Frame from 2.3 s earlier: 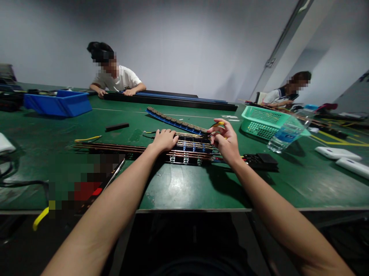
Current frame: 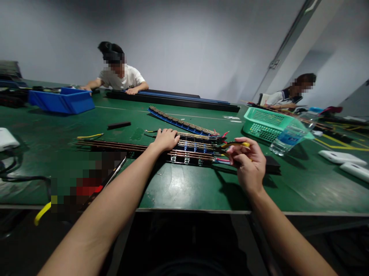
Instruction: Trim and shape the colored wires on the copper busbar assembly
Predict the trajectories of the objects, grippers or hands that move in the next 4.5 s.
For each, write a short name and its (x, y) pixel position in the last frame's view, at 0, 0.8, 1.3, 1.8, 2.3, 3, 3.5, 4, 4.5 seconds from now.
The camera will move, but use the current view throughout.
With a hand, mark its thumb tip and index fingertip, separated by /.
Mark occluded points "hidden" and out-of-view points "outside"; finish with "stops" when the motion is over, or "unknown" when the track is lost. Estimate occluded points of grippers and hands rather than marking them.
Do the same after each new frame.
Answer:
yellow-handled pliers: (235, 147) (230, 155) (234, 149) (234, 153) (238, 159) (239, 162) (243, 161) (251, 178) (249, 174)
right hand: (233, 155)/(237, 142) (229, 160)/(230, 152) (235, 157)/(241, 143) (235, 161)/(243, 145) (245, 169)/(254, 152) (245, 172)/(254, 158) (251, 172)/(262, 155) (266, 195)/(276, 172) (261, 187)/(269, 166)

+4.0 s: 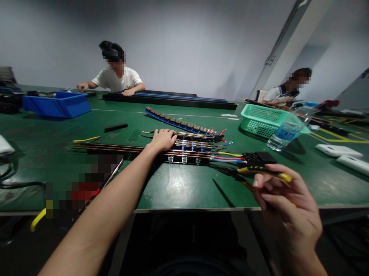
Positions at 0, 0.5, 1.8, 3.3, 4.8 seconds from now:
yellow-handled pliers: (246, 175) (244, 171) (236, 159) (221, 160) (230, 148)
right hand: (262, 191)/(270, 168) (256, 184)/(264, 162) (242, 173)/(248, 149) (215, 166)/(213, 158) (222, 146)/(224, 145)

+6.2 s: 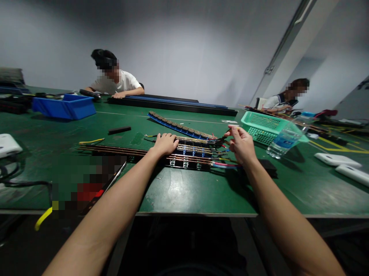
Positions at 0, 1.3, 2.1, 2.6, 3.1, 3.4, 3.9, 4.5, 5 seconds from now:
yellow-handled pliers: (227, 136) (248, 166) (228, 175) (237, 177) (240, 178) (240, 181) (241, 184) (244, 135) (235, 139)
right hand: (232, 125)/(228, 127) (274, 166)/(265, 156) (217, 192)/(207, 183) (234, 174)/(233, 180) (250, 174)/(242, 176) (238, 179)/(234, 175) (237, 186)/(234, 179) (247, 123)/(242, 126) (239, 126)/(234, 130)

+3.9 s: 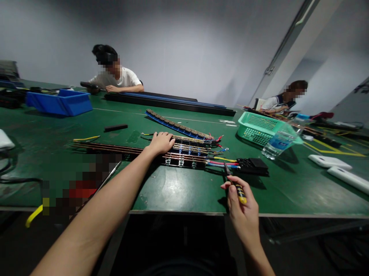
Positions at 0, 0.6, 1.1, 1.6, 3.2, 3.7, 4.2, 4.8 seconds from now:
yellow-handled pliers: (234, 184) (239, 136) (230, 140) (228, 140) (213, 148) (229, 141) (230, 141) (234, 177)
right hand: (229, 187)/(227, 179) (241, 125)/(237, 127) (234, 127)/(230, 131) (232, 127)/(228, 131) (209, 147)/(211, 148) (235, 129)/(230, 132) (235, 130)/(232, 131) (251, 178)/(241, 167)

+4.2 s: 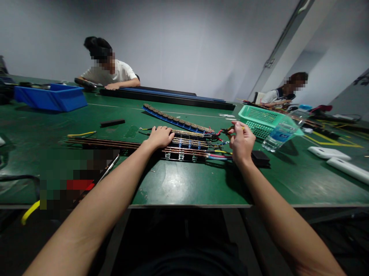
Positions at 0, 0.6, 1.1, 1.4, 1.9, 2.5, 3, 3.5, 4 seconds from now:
yellow-handled pliers: (231, 133) (236, 169) (236, 174) (234, 173) (222, 169) (231, 175) (229, 176) stops
right hand: (236, 121)/(232, 123) (254, 168)/(243, 159) (242, 181)/(237, 172) (237, 180)/(236, 170) (211, 180)/(202, 170) (218, 175)/(223, 171) (218, 179)/(220, 171) (217, 180)/(219, 171) (220, 177)/(222, 172)

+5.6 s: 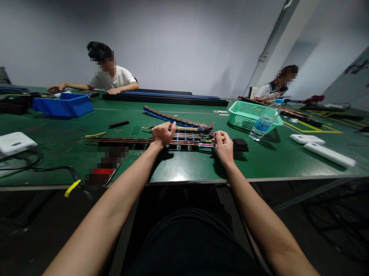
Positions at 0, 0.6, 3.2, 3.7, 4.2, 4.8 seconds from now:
yellow-handled pliers: (219, 138) (210, 145) (220, 129) (221, 139) (218, 138) (221, 141)
left hand: (174, 124)/(172, 130) (177, 134)/(176, 134) stops
right hand: (217, 132)/(213, 134) (205, 144)/(204, 143) (227, 119)/(218, 121) (230, 130)/(222, 132) (215, 133)/(211, 136) (219, 138)/(216, 137)

